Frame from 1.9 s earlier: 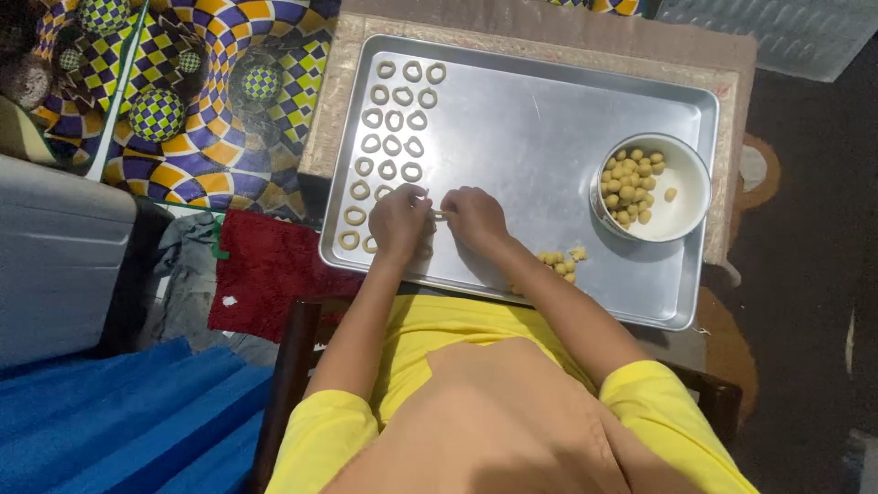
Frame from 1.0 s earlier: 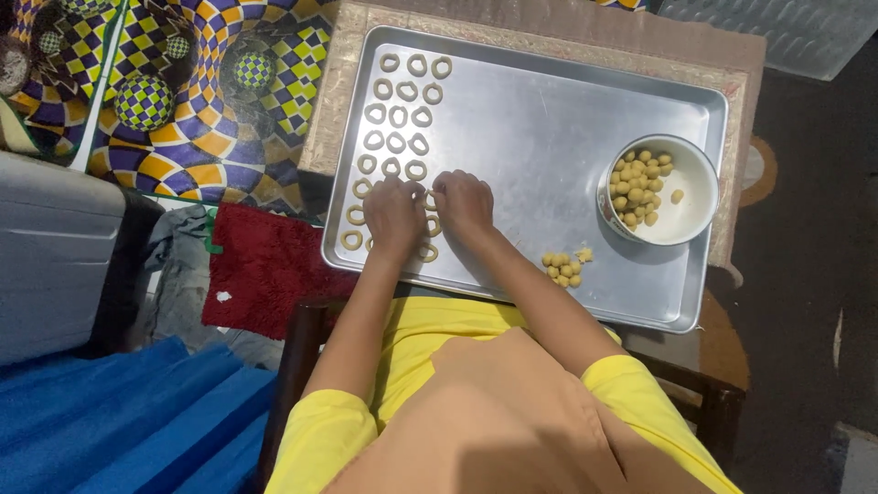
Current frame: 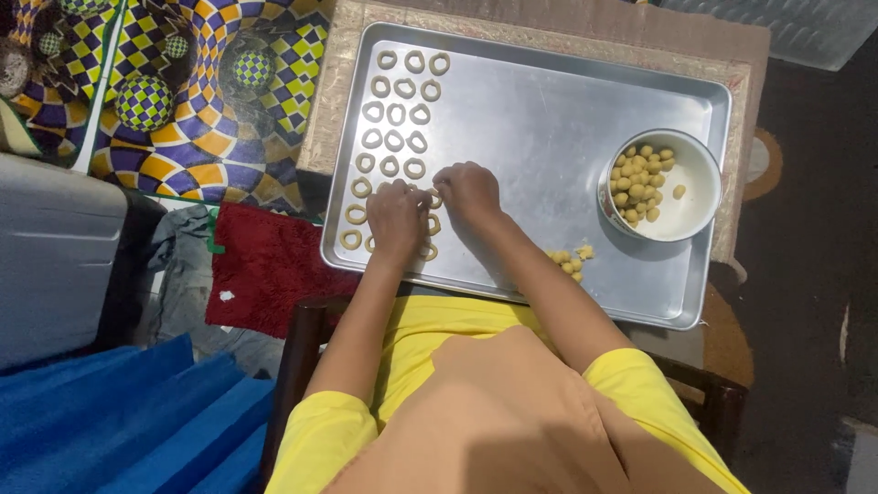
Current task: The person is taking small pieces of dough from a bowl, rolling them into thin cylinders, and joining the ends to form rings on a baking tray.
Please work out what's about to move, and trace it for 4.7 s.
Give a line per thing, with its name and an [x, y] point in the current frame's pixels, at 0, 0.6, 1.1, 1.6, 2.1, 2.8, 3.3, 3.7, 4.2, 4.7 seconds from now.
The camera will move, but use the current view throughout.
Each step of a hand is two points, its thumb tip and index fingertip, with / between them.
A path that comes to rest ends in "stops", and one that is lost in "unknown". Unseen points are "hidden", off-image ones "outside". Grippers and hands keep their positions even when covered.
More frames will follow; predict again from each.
yellow dough piece: hidden hidden [551, 259] hidden hidden hidden [526, 262] [540, 272] hidden hidden
left hand: [422, 206]/[425, 205] [417, 201]/[424, 194] [500, 218]/[503, 199] [528, 201]/[566, 195] [498, 198]/[565, 183] [488, 200]/[549, 184] [484, 201]/[547, 185] [487, 206]/[562, 193] stops
right hand: [442, 187]/[438, 187] [477, 184]/[474, 179] [550, 269]/[546, 260] [535, 258]/[539, 262] [536, 313]/[557, 236] [526, 316]/[540, 247] [518, 338]/[524, 264] [539, 317]/[551, 237] [526, 335]/[526, 261] [529, 335]/[530, 260]

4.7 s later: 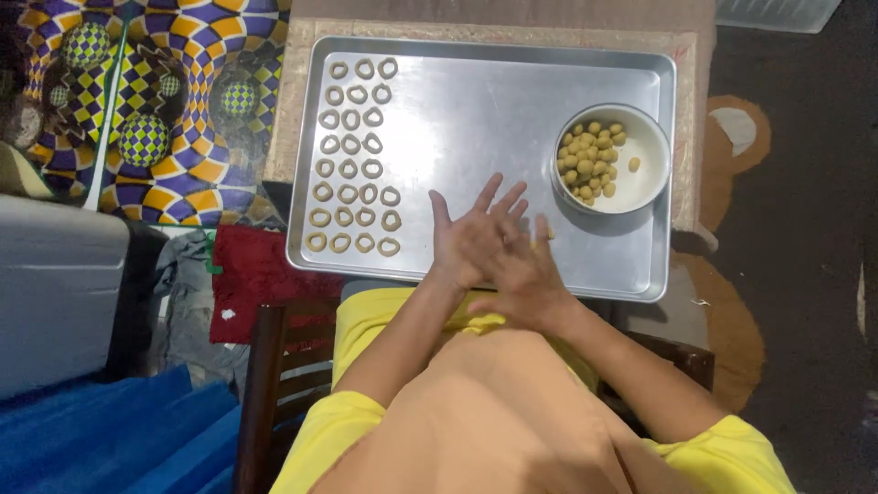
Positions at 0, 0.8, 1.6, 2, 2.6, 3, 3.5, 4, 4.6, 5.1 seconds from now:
yellow dough piece: hidden hidden hidden hidden hidden hidden [472, 251] [480, 256] [489, 261] [523, 218]
left hand: [428, 191]/[497, 173] [428, 191]/[506, 175] [428, 195]/[502, 179] [431, 194]/[503, 180] [434, 193]/[506, 179] [433, 194]/[505, 182] [436, 198]/[505, 185] [433, 198]/[504, 184] [445, 199]/[521, 187] [527, 219]/[532, 218]
right hand: [467, 312]/[461, 240] [467, 329]/[454, 255] [468, 325]/[458, 249] [464, 333]/[451, 256] [465, 346]/[446, 261] [466, 316]/[460, 232] [471, 312]/[465, 230] [465, 318]/[455, 240] [488, 287]/[484, 212] [526, 210]/[525, 212]

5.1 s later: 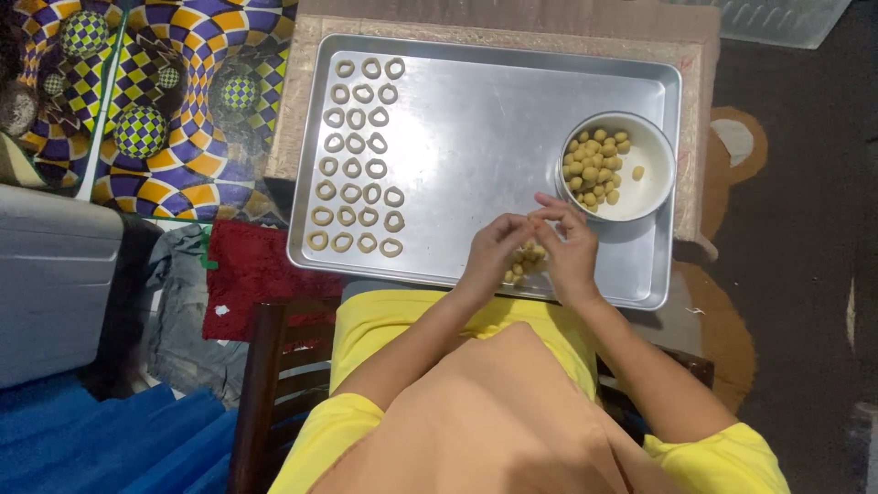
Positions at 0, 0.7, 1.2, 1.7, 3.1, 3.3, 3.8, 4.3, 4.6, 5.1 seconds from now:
yellow dough piece: [531, 224] [410, 191] [401, 171] stops
left hand: [533, 225]/[537, 224] [398, 180]/[395, 178] [392, 168]/[389, 166] [393, 171]/[395, 167] [497, 200]/[504, 190] [467, 187]/[512, 178] [433, 192]/[498, 172] [436, 196]/[506, 175] stops
right hand: [533, 216]/[531, 217] [416, 194]/[414, 188] [410, 167]/[419, 173] [404, 167]/[406, 166] [509, 258]/[513, 249] [486, 270]/[485, 250] [484, 308]/[491, 243] [485, 305]/[493, 228] [483, 319]/[488, 239] [486, 310]/[492, 230]

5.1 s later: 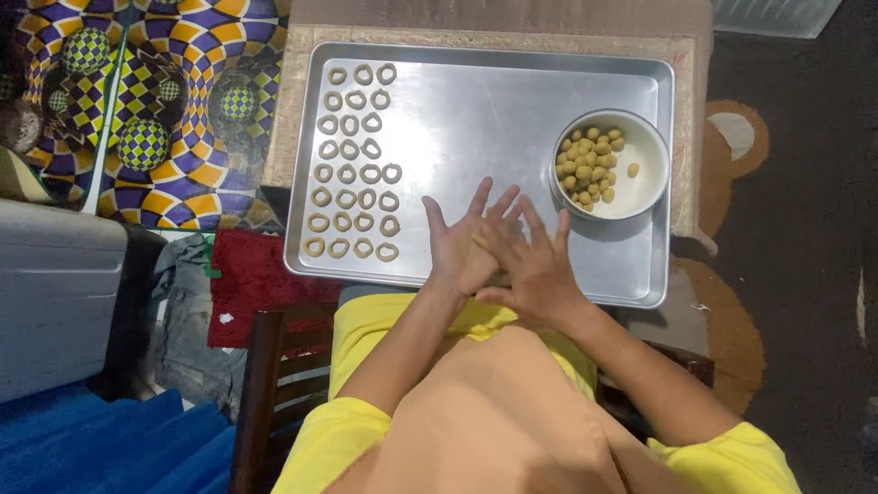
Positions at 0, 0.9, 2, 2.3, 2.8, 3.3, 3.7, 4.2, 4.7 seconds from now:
yellow dough piece: [480, 240] [484, 244] [483, 254] [472, 252] [477, 255] [483, 258] [478, 253] [473, 248] [506, 239]
left hand: [417, 199]/[489, 177] [426, 198]/[504, 179] [432, 200]/[506, 186] [431, 200]/[504, 187] [431, 198]/[505, 183] [436, 198]/[514, 186] [428, 197]/[504, 183] [430, 199]/[504, 183] [485, 203]/[520, 203]
right hand: [473, 307]/[478, 228] [476, 304]/[482, 222] [477, 299]/[479, 222] [471, 314]/[466, 235] [471, 343]/[451, 263] [478, 310]/[471, 228] [468, 329]/[456, 248] [470, 308]/[466, 226] [504, 235]/[508, 229]

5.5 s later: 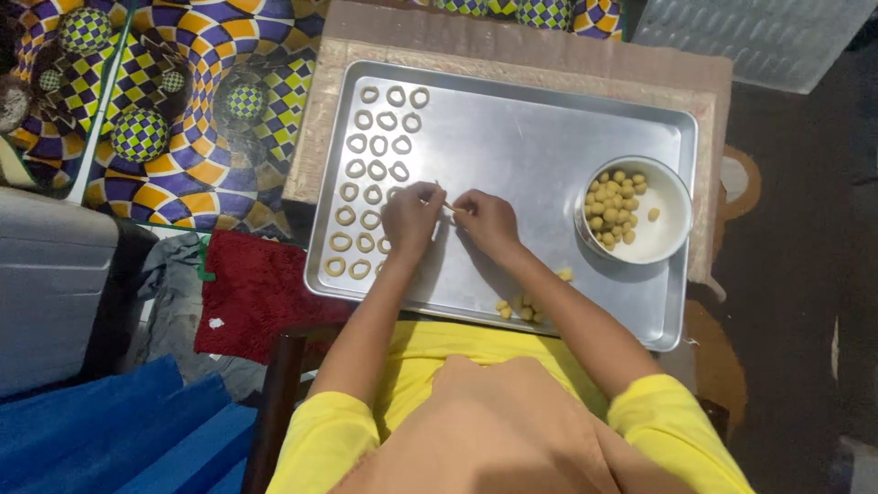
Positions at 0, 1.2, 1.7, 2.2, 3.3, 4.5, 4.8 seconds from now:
yellow dough piece: [450, 207] [419, 166] [420, 173] stops
left hand: [441, 192]/[437, 194] [416, 167]/[417, 166] [412, 168]/[417, 168] [414, 160]/[403, 150] [470, 232]/[520, 215] [464, 236]/[537, 227] [467, 238]/[545, 232]
right hand: [452, 213]/[454, 207] [426, 171]/[426, 171] [481, 188]/[474, 181] [516, 285]/[521, 279] [508, 340]/[521, 274] [506, 346]/[513, 278] [516, 335]/[526, 263]

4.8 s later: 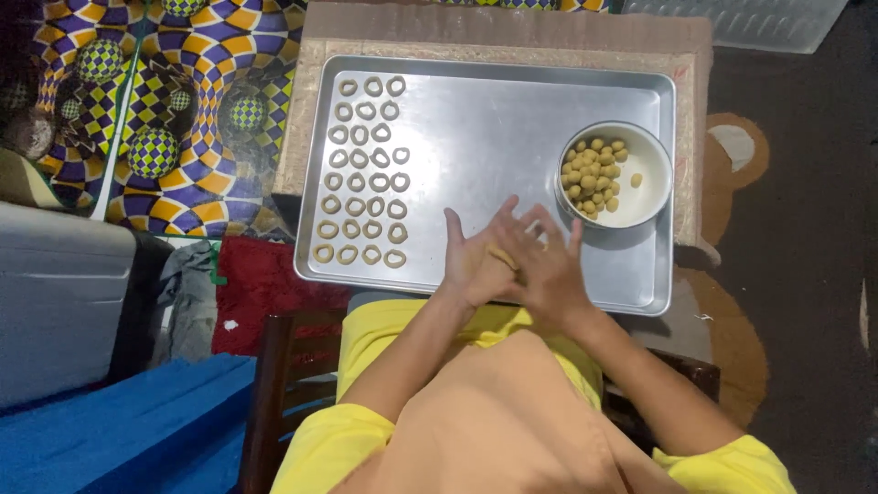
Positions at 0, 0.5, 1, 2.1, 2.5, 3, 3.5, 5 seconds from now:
yellow dough piece: [502, 257] [498, 257] [494, 257] [494, 266] [478, 260] hidden hidden [534, 235]
left hand: [437, 207]/[513, 195] [434, 208]/[506, 194] [438, 207]/[516, 193] [443, 207]/[520, 197] [442, 212]/[520, 199] [445, 209]/[517, 199] [444, 208]/[517, 196] [537, 233]/[540, 233]
right hand: [490, 297]/[495, 226] [478, 342]/[468, 267] [492, 314]/[491, 235] [490, 316]/[487, 237] [485, 336]/[475, 254] [484, 338]/[470, 262] [479, 351]/[459, 272] [548, 225]/[536, 218]

